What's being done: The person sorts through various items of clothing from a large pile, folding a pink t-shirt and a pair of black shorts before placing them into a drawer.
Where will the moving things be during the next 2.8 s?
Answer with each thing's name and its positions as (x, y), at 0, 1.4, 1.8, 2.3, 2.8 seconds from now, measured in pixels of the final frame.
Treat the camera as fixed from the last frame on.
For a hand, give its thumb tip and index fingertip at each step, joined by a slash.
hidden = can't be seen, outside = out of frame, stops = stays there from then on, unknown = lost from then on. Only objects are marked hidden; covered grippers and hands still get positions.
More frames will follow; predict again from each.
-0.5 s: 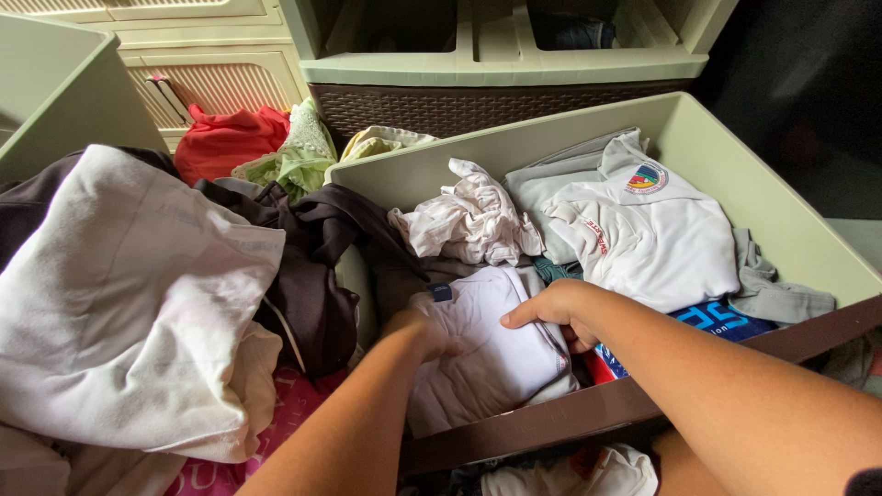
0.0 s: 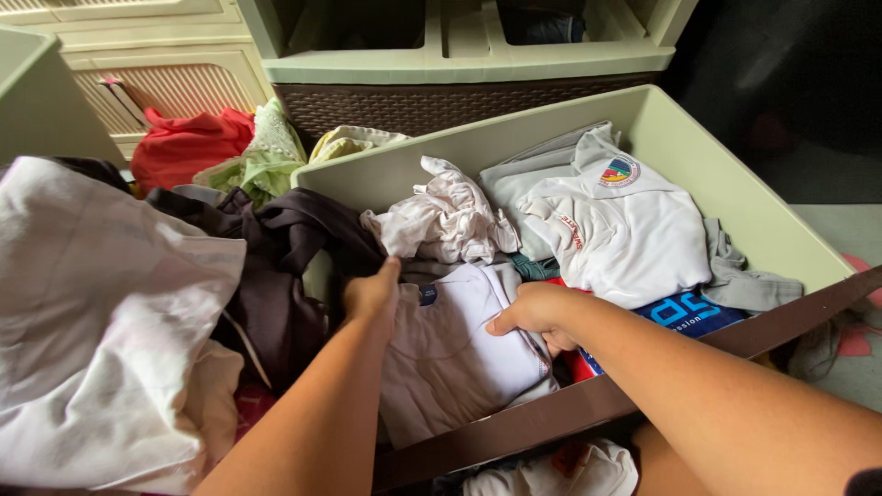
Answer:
stack of folded shirts with pale lavender t-shirt on top: (462, 351) (437, 307) (414, 218) outside (138, 414)
crumpled white garment: (441, 220) (350, 183) (334, 190) (311, 201) (282, 213)
dark brown garment: (292, 269) (296, 238) (245, 208) stops
left hand: (398, 256)/(381, 284) (315, 177)/(316, 178) (291, 187)/(354, 206) unknown
right hand: (489, 327)/(492, 324) (454, 283)/(453, 240) (488, 182)/(493, 87) (25, 240)/outside (217, 368)/(269, 324)

